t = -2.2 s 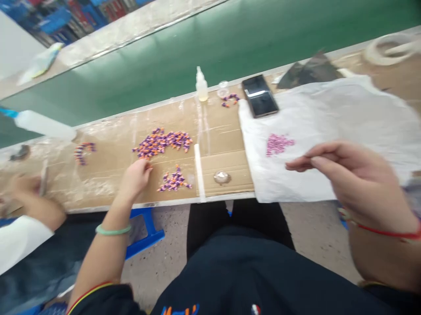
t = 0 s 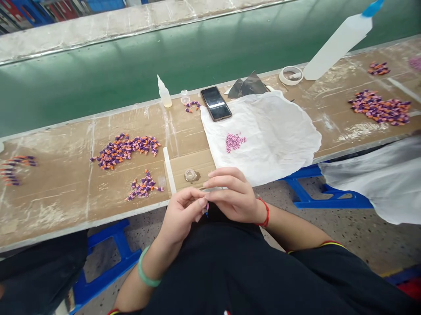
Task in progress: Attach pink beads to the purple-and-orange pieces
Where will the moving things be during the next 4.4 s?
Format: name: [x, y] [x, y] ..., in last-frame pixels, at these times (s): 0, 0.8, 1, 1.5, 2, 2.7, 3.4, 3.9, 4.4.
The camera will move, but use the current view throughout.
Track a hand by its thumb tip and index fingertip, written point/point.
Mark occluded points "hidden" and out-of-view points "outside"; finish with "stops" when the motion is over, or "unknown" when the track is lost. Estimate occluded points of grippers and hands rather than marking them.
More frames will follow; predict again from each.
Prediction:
purple-and-orange piece: [206, 207] [200, 200] [201, 201] [193, 198] [181, 199] [172, 196] [176, 203] stops
small pink bead: hidden [204, 192] [203, 196] [201, 194] [191, 171] [182, 180] [183, 201] stops
left hand: [210, 199]/[208, 202] [202, 194]/[199, 203] [204, 197]/[200, 205] [195, 197]/[191, 194] [187, 201]/[184, 201] [173, 198]/[171, 198] [178, 208]/[173, 205] stops
right hand: [212, 195]/[205, 205] [205, 191]/[204, 194] [206, 196]/[210, 202] [205, 194]/[209, 200] [195, 173]/[201, 174] [182, 181]/[190, 181] [184, 199]/[192, 204] [187, 200]/[190, 207] [184, 201]/[189, 209]

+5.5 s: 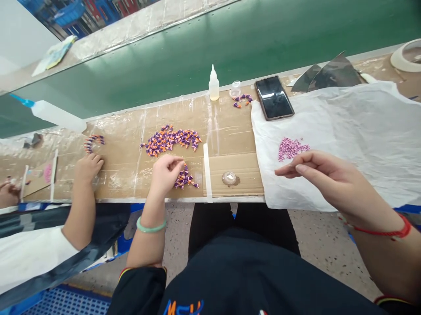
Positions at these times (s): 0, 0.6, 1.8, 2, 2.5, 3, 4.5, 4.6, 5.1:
purple-and-orange piece: hidden [189, 147] [217, 205] [235, 204] [260, 204] [255, 207] [242, 204] [233, 201] [214, 196]
small pink bead: hidden hidden hidden hidden hidden [261, 203] [258, 207] [253, 196] [228, 171]
left hand: [183, 162]/[184, 162] [190, 146]/[187, 148] [220, 202]/[213, 207] [244, 199]/[237, 204] [266, 203]/[261, 210] [260, 202]/[252, 209] [242, 201]/[243, 205] [234, 200]/[232, 202] [219, 201]/[216, 198]
right hand: [291, 165]/[289, 170] [317, 162]/[311, 166] [278, 159]/[291, 168] [278, 174]/[282, 181] [271, 199]/[267, 212] [267, 204]/[273, 214] [263, 207]/[268, 217] [256, 196]/[261, 204] [238, 174]/[240, 176]

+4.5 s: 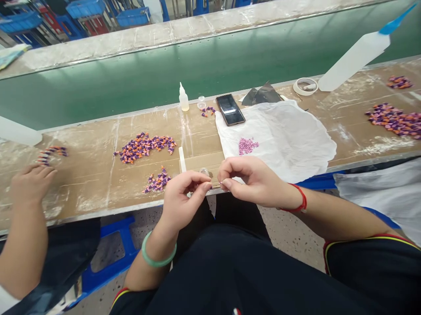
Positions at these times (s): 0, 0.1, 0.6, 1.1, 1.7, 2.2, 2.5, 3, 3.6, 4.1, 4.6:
purple-and-orange piece: [210, 185] [204, 186] [191, 191] [187, 184] [201, 185] [205, 187] [204, 188] [204, 187] [203, 189] [164, 177] hidden
small pink bead: [220, 183] [218, 178] [201, 168] [202, 166] [207, 183] [209, 186] [208, 187] [207, 188] [208, 189] hidden hidden
left hand: [210, 182]/[211, 186] [205, 185]/[204, 188] [195, 193]/[193, 192] [191, 185]/[187, 185] [205, 188]/[199, 187] [210, 191]/[203, 189] [208, 192]/[202, 188] [206, 191]/[201, 189] [208, 192]/[203, 190] [169, 173]/[170, 173] [172, 151]/[172, 154]
right hand: [224, 182]/[228, 188] [220, 177]/[224, 183] [209, 169]/[211, 170] [208, 170]/[212, 168] [208, 183]/[214, 186] [210, 188]/[217, 191] [212, 190]/[214, 193] [210, 188]/[215, 194] [216, 179]/[219, 183] [239, 159]/[241, 168] [259, 155]/[259, 164]

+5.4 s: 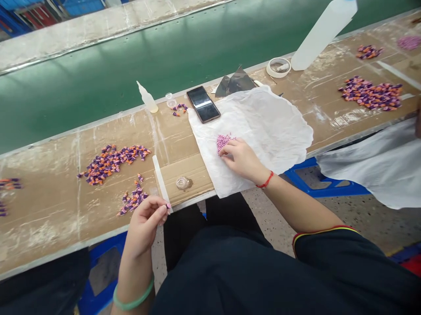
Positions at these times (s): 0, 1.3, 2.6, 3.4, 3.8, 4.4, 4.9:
purple-and-orange piece: [168, 207] [174, 208] [203, 215] [197, 200] [194, 205] [197, 214] [197, 214]
small pink bead: hidden hidden hidden hidden [196, 202] [198, 207] [200, 212]
left hand: [168, 205]/[167, 207] [172, 205]/[173, 208] [202, 209]/[206, 196] [197, 197]/[198, 202] [195, 202]/[193, 208] [199, 207]/[195, 212] [193, 214]/[196, 223]
right hand: [225, 156]/[221, 159] [226, 155]/[226, 159] [210, 187]/[200, 198] [194, 197]/[198, 199] [198, 200]/[202, 206] [200, 206]/[204, 212] [200, 211]/[204, 218]

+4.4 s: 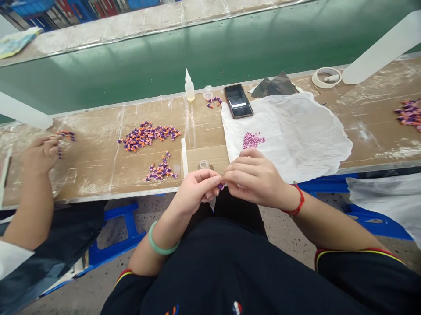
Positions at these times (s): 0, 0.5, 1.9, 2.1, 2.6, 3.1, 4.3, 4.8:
purple-and-orange piece: [221, 186] [223, 185] [194, 185] [192, 184] [186, 179] [194, 185] [196, 186] [196, 182]
small pink bead: [224, 180] [226, 183] [207, 160] [203, 160] [199, 164] [200, 183] [200, 187] [202, 182]
left hand: [227, 178]/[218, 186] [219, 183]/[220, 192] [197, 186]/[195, 187] [195, 186]/[192, 187] [189, 181]/[186, 180] [197, 191]/[191, 186] [202, 191]/[195, 190] [203, 185]/[198, 181]
right hand: [225, 180]/[227, 187] [226, 182]/[229, 189] [211, 162]/[216, 165] [209, 162]/[212, 165] [201, 167]/[205, 168] [203, 185]/[206, 187] [205, 185]/[209, 193] [216, 167]/[218, 169]

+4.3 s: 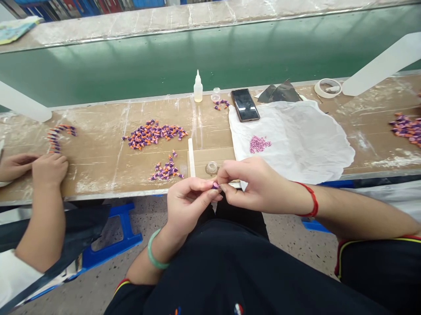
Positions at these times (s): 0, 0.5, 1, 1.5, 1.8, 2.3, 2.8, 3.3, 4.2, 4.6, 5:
purple-and-orange piece: [215, 186] [214, 181] [173, 168] hidden hidden hidden hidden hidden hidden hidden hidden
purple-and-orange piece: hidden hidden hidden [170, 134] [173, 140] [184, 147] [205, 165] [208, 177] [214, 183] [238, 176] [246, 177]
small pink bead: hidden hidden hidden hidden hidden hidden hidden hidden hidden [251, 165] [249, 175]
left hand: [224, 191]/[214, 190] [222, 185]/[214, 181] [177, 167]/[177, 167] [170, 136]/[171, 139] [173, 135]/[171, 138] [188, 149]/[184, 144] [209, 168]/[208, 165] [212, 179]/[211, 177] [217, 182]/[214, 185] [241, 174]/[239, 181] [249, 176]/[247, 184]
right hand: [224, 185]/[228, 193] [234, 168]/[236, 169] [256, 156]/[256, 160] [269, 155]/[269, 158] [274, 159]/[273, 160] [258, 153]/[255, 156] [253, 153]/[251, 155] [256, 152]/[251, 155] [252, 155]/[250, 157] [253, 163]/[254, 169] [253, 173]/[250, 182]

